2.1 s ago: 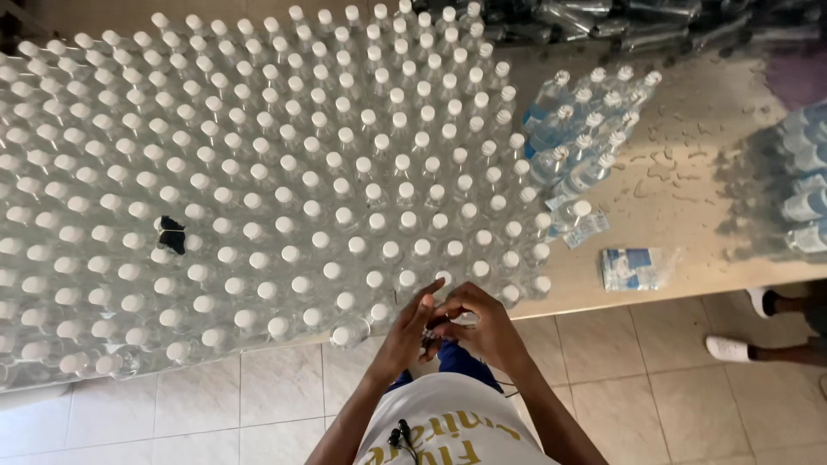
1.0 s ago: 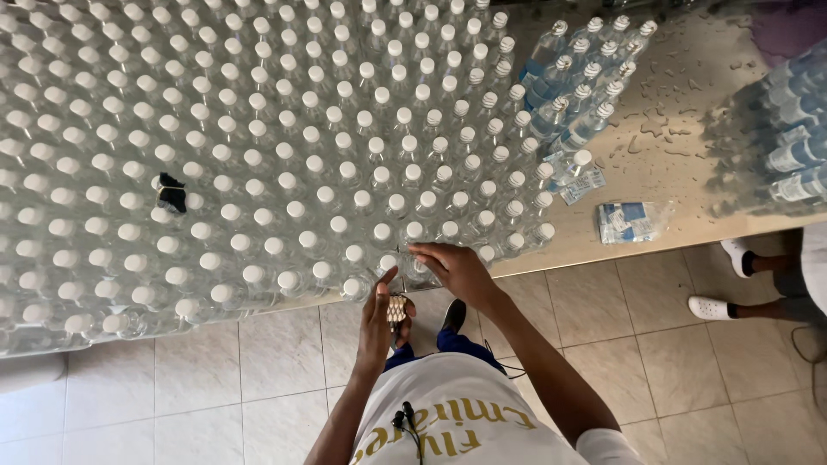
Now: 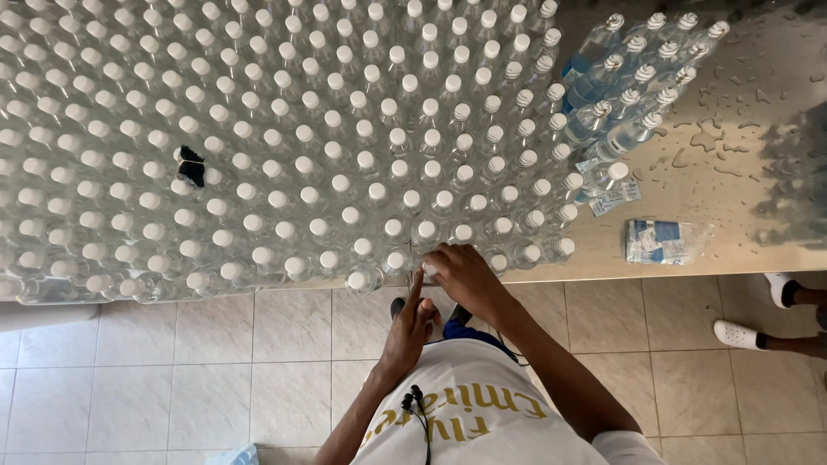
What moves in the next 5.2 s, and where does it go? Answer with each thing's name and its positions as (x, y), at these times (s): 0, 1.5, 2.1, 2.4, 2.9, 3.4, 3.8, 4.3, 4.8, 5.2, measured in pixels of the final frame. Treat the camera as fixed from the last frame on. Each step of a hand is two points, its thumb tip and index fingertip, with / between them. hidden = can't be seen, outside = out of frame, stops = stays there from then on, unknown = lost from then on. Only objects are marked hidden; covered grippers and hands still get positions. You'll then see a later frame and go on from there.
stack of patterned cap seals: (421, 314) (416, 291) (413, 267) (414, 268) (412, 267) (421, 257) (430, 237) stops
clear plastic cap seal: hidden (432, 256) (422, 229) (424, 229) (420, 231) hidden hidden hidden hidden hidden
left hand: (425, 299)/(420, 273) (401, 262)/(424, 253) (395, 238)/(414, 233) (400, 237)/(418, 232) (400, 237)/(412, 235) (412, 220)/(421, 204) (422, 207)/(435, 198) (416, 197)/(429, 201) (428, 198)/(438, 202) (426, 197)/(437, 204)
right hand: (432, 277)/(426, 264) (436, 268)/(432, 251) (428, 227)/(419, 225) (436, 231)/(427, 226) (430, 242)/(420, 226) (423, 253)/(419, 226) (442, 221)/(435, 197) (441, 193)/(426, 184) (452, 209)/(445, 192) (450, 210)/(442, 198)

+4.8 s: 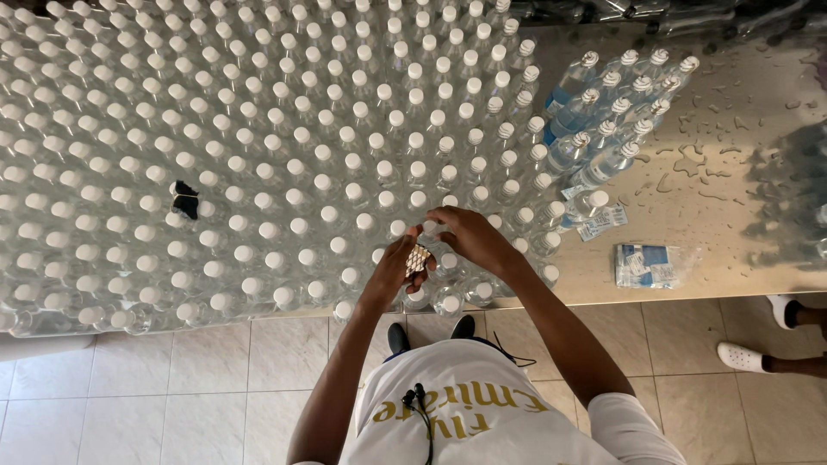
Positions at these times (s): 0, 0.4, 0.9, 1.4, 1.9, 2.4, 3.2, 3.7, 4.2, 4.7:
stack of patterned cap seals: (417, 260) (413, 260) (408, 254) (417, 264) (394, 233) (409, 231) (404, 260) (385, 228) (403, 190) (404, 190)
clear plastic cap seal: hidden hidden hidden (421, 239) (411, 191) (417, 197) hidden hidden hidden hidden
left hand: (412, 227)/(424, 230) (410, 226)/(423, 232) (401, 225)/(413, 227) (412, 234)/(428, 229) (378, 203)/(395, 203) (398, 197)/(413, 205) (390, 222)/(405, 212) (370, 197)/(390, 197) (390, 159)/(414, 165) (390, 156)/(407, 162)
right hand: (437, 236)/(430, 221) (436, 238)/(427, 226) (439, 239)/(425, 218) (417, 258)/(414, 231) (409, 192)/(400, 183) (422, 203)/(410, 189) (402, 253)/(400, 233) (408, 177)/(405, 161) (411, 156)/(403, 149) (417, 156)/(411, 151)

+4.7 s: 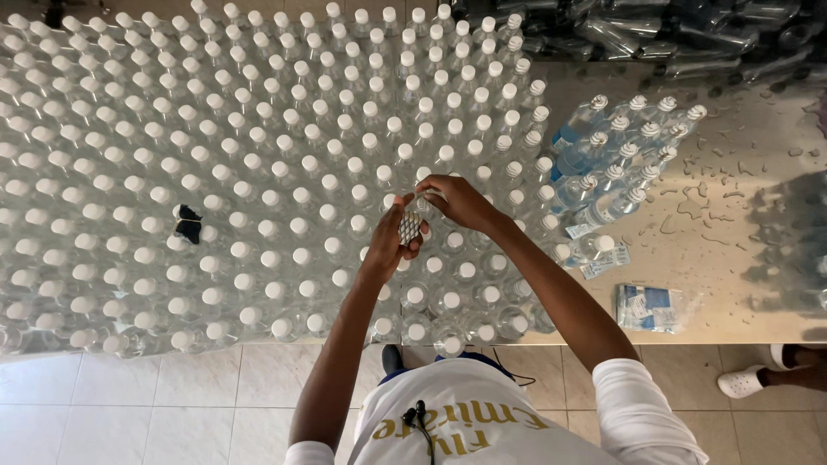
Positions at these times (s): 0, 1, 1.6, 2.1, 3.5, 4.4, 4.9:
stack of patterned cap seals: (410, 229) (413, 223) (406, 223) (422, 244) (413, 198) (402, 209) (359, 280)
clear plastic cap seal: hidden hidden hidden (429, 222) (425, 172) (417, 180) hidden
left hand: (397, 196)/(414, 199) (410, 196)/(427, 202) (401, 191)/(413, 189) (423, 207)/(438, 235) (402, 168)/(414, 174) (392, 181)/(409, 186) (333, 264)/(346, 236)
right hand: (425, 197)/(419, 191) (433, 210)/(416, 189) (434, 207)/(417, 191) (420, 237)/(426, 223) (424, 164)/(417, 163) (421, 187)/(411, 177) (378, 243)/(367, 227)

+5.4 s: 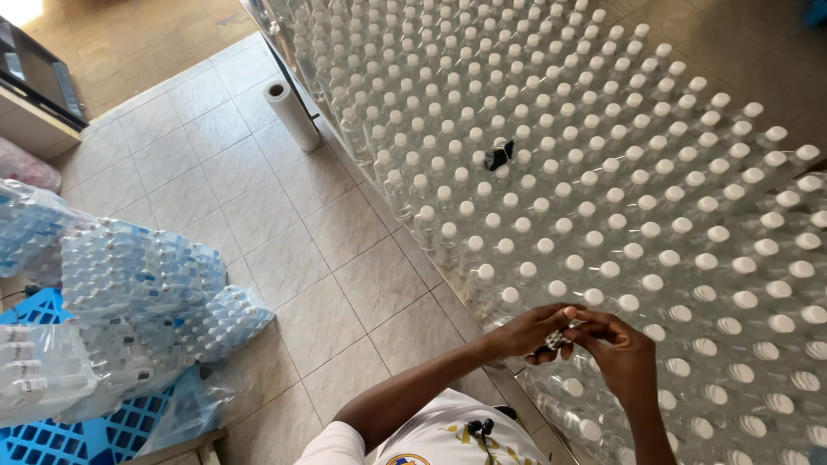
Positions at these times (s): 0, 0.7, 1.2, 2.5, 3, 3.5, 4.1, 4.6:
stack of patterned cap seals: (557, 338) (498, 302) (514, 348) (531, 387) (530, 382) (530, 370) (530, 343) (558, 344)
clear plastic cap seal: (575, 324) (560, 313) (563, 341) (552, 353) hidden hidden hidden hidden
clear plastic cap seal: hidden hidden hidden hidden hidden (550, 357) (595, 332) (593, 335)
left hand: (573, 308)/(590, 313) (505, 274)/(521, 283) (527, 318)/(541, 328) (542, 364)/(545, 350) (535, 342)/(555, 335) (539, 335)/(559, 337) (537, 312)/(550, 312) (570, 311)/(579, 321)
right hand: (569, 335)/(575, 314) (575, 318)/(581, 305) (570, 344)/(567, 331) (552, 365)/(546, 341) (530, 381)/(538, 355) (544, 367)/(552, 341) (599, 334)/(603, 321) (599, 335)/(590, 322)

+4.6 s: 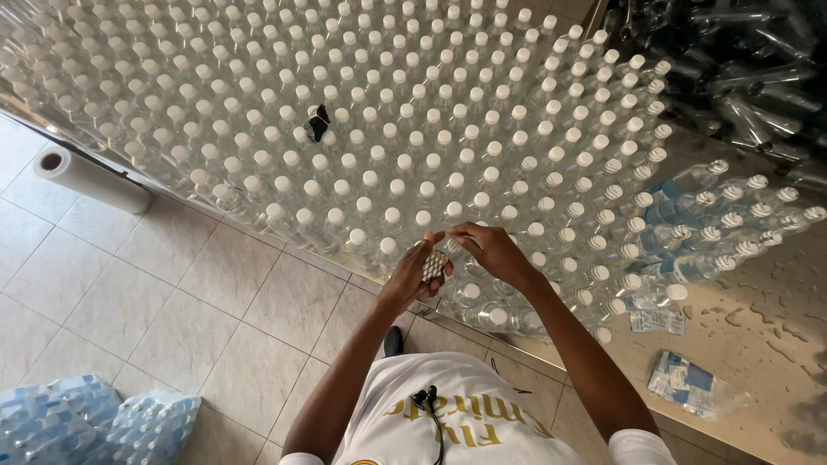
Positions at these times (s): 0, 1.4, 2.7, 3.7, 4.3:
stack of patterned cap seals: (434, 265) (423, 273) (431, 265) (459, 238) (464, 240)
clear plastic cap seal: hidden hidden (441, 249) (475, 220) (485, 226)
left hand: (427, 232)/(443, 237) (412, 236)/(426, 225) (434, 237)/(444, 253) (458, 205)/(470, 217) (470, 209)/(483, 225)
right hand: (458, 239)/(447, 233) (422, 274)/(420, 246) (445, 253)/(435, 237) (481, 218)/(473, 209) (489, 234)/(482, 218)

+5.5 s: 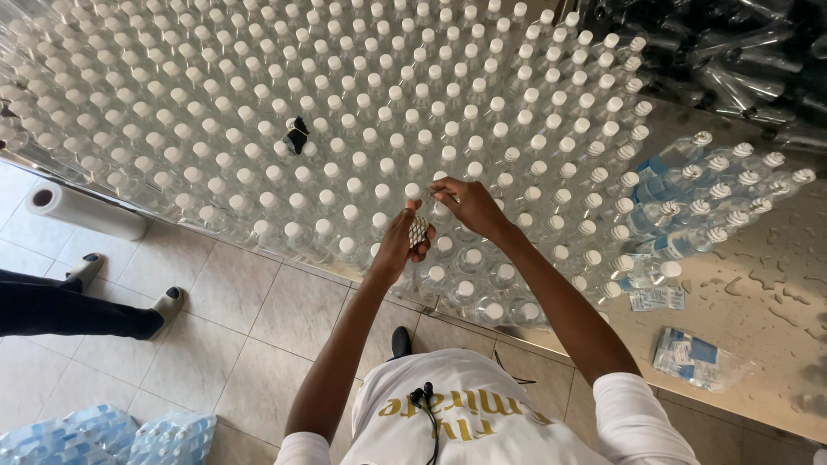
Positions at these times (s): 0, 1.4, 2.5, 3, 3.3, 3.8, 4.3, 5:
stack of patterned cap seals: (419, 231) (427, 229) (425, 247) (439, 222) (445, 212) (455, 209) (423, 209) (408, 231)
clear plastic cap seal: hidden hidden (425, 225) (489, 185) (467, 189) (470, 191) (467, 192) hidden
left hand: (408, 202)/(422, 205) (423, 202)/(436, 207) (417, 213)/(436, 213) (433, 192)/(448, 198) (439, 178)/(453, 187) (454, 179)/(468, 194) (416, 176)/(436, 186) (403, 198)/(424, 199)
right hand: (436, 196)/(429, 187) (438, 218)/(423, 202) (428, 233)/(424, 206) (492, 186)/(488, 173) (469, 183)/(462, 175) (474, 202)/(467, 179) (469, 203)/(465, 187) (416, 222)/(417, 199)

